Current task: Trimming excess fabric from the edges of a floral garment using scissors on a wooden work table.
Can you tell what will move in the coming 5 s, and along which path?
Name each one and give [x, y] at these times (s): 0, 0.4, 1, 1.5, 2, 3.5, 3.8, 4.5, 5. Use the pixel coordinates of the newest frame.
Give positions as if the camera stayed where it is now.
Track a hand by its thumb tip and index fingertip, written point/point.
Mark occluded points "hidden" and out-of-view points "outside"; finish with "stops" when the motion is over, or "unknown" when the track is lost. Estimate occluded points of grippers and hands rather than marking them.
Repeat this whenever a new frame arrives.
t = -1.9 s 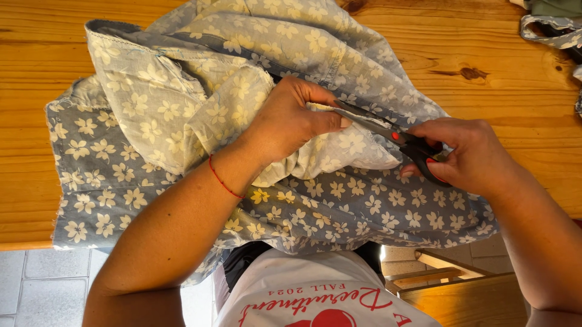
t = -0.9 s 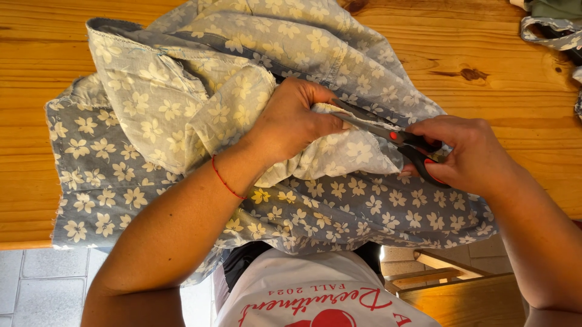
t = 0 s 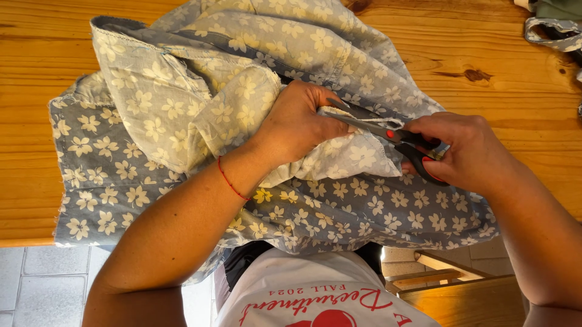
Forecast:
black and red scissors: [390, 134] [405, 134] [409, 140] [403, 138] [398, 136] [391, 133] [393, 133] [397, 131] [405, 135]
left hand: [355, 128]/[355, 123] [343, 109]/[333, 121] [352, 133]/[355, 110] [358, 118]/[352, 108] [358, 120]/[356, 117] [352, 122]/[358, 115] [355, 122]/[357, 119] [350, 116]/[325, 130] [337, 98]/[337, 90]
right hand: [402, 167]/[405, 138] [414, 171]/[421, 138] [418, 176]/[424, 144] [411, 175]/[417, 144] [405, 172]/[410, 138] [400, 168]/[405, 134] [402, 169]/[408, 137] [406, 167]/[414, 139] [411, 173]/[417, 141]

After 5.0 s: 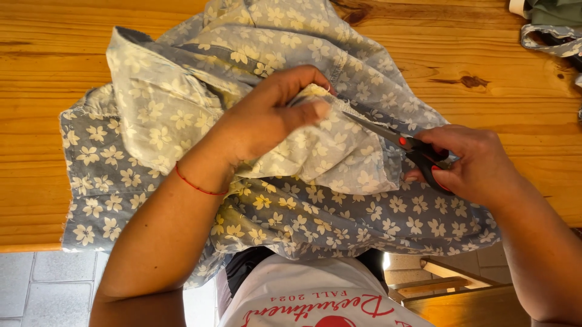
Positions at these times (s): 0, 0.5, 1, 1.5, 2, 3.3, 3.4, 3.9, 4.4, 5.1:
black and red scissors: [402, 141] [394, 142] [391, 138] [385, 136] [392, 136] [378, 132] [378, 131] [375, 131] [389, 134] [394, 138]
left hand: [331, 107]/[332, 98] [347, 125]/[338, 122] [345, 122]/[338, 124] [345, 125]/[341, 124] [341, 114]/[334, 115] [338, 122]/[339, 120] [340, 123]/[340, 121] [343, 127]/[345, 126] [313, 106]/[305, 115] [340, 120]/[342, 109]
right hand: [410, 179]/[415, 147] [403, 178]/[408, 144] [399, 176]/[404, 143] [393, 174]/[397, 139] [398, 174]/[406, 143] [386, 166]/[391, 135] [387, 165]/[391, 137] [384, 166]/[390, 133] [397, 170]/[405, 139] [401, 175]/[407, 141]

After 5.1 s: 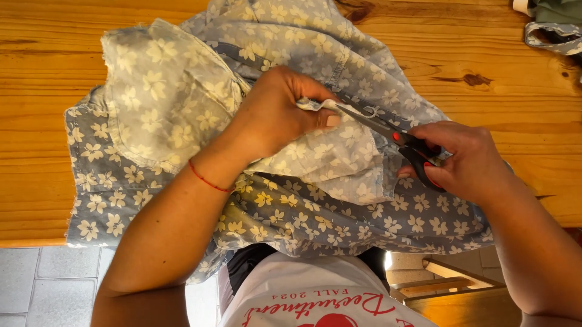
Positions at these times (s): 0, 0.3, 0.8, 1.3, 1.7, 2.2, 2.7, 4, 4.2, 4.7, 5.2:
black and red scissors: [396, 136] [393, 136] [388, 137] [381, 134] [387, 135] [378, 132] [386, 136] [378, 132] [382, 133] [395, 136] [393, 137]
blue-grey floral garment: [301, 152] [303, 154] [302, 155] [303, 155] [299, 154] [302, 155] [298, 152] [298, 153] [298, 153] [288, 145] [294, 149]
left hand: [342, 118]/[344, 107] [337, 105]/[329, 117] [347, 120]/[343, 113] [346, 126]/[349, 117] [343, 116]/[342, 115] [341, 123]/[346, 116] [341, 116]/[337, 110] [343, 121]/[346, 115] [343, 118]/[295, 118] [274, 74]/[288, 81] [320, 103]/[321, 107]
right hand: [403, 174]/[409, 139] [400, 174]/[406, 141] [397, 171]/[402, 142] [389, 174]/[395, 137] [395, 170]/[402, 139] [385, 172]/[391, 136] [392, 175]/[401, 143] [387, 170]/[390, 141] [389, 171]/[396, 142] [406, 168]/[407, 141] [403, 173]/[407, 141]

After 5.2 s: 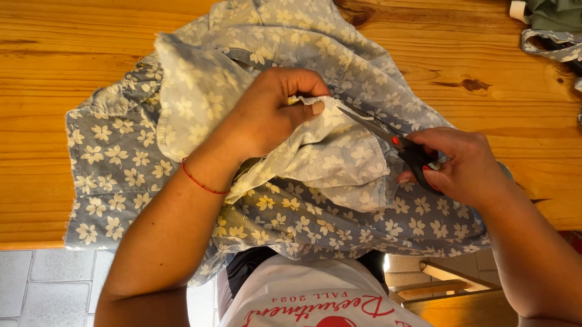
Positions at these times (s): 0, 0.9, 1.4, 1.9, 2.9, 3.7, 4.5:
black and red scissors: [396, 140] [387, 137] [388, 135] [381, 134] stops
left hand: [325, 106]/[326, 110] [343, 121]/[350, 112] [346, 116]/[341, 115] [343, 123]/[347, 115] [339, 123]/[337, 123] [338, 122]/[340, 116] [335, 123]/[334, 125]
right hand: [405, 176]/[409, 144] [395, 177]/[400, 138] [394, 173]/[401, 140] [391, 169]/[396, 136] [391, 171]/[394, 139] [397, 164]/[394, 136] [399, 162]/[395, 136]

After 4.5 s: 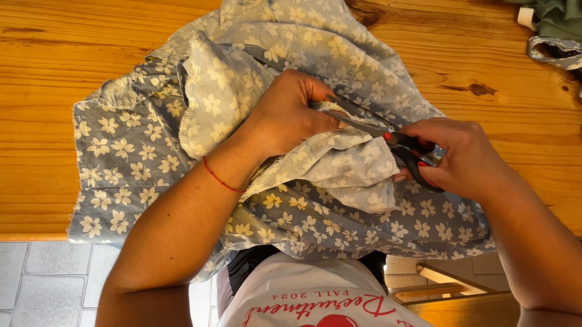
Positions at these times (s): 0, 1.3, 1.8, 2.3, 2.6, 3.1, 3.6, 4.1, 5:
blue-grey floral garment: [305, 150] [308, 148] [307, 148] [306, 148] [304, 149] [304, 150] [304, 150] [304, 150] [290, 142]
left hand: [345, 124]/[344, 126] [350, 121]/[348, 111] [346, 120]/[345, 115] [347, 121]/[347, 117] [347, 121]/[349, 117] [348, 122]/[352, 115] [348, 122]/[351, 117] [344, 123]/[350, 116] [281, 81]/[295, 87]
right hand: [406, 165]/[402, 138] [408, 174]/[410, 150] [402, 174]/[407, 141] [402, 166]/[402, 141] [399, 164]/[400, 139] [396, 167]/[400, 137] [396, 165]/[402, 142] [393, 167]/[397, 137] [404, 175]/[409, 145]

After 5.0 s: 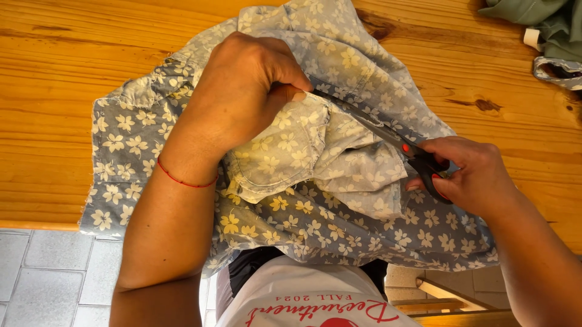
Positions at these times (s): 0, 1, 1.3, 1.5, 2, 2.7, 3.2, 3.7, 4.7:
black and red scissors: [406, 148] [407, 148] [407, 147] [406, 147] [400, 147] [397, 145] [390, 142] [397, 143] [390, 140]
blue-grey floral garment: [303, 146] [320, 155] [314, 151] [312, 151] [308, 151] stops
left hand: [297, 87]/[311, 93] [328, 117]/[337, 105] [333, 109]/[352, 107] [347, 120]/[353, 108] [348, 116]/[349, 113] [347, 116]/[342, 116] [343, 124]/[348, 120] [332, 112]/[335, 110] [336, 123]/[328, 132]
right hand: [410, 185]/[417, 156] [416, 182]/[420, 156] [414, 183]/[419, 156] [410, 185]/[416, 157] [406, 183]/[410, 153] [407, 173]/[413, 152] [401, 175]/[406, 145] [417, 170]/[414, 147] [415, 160]/[405, 142]

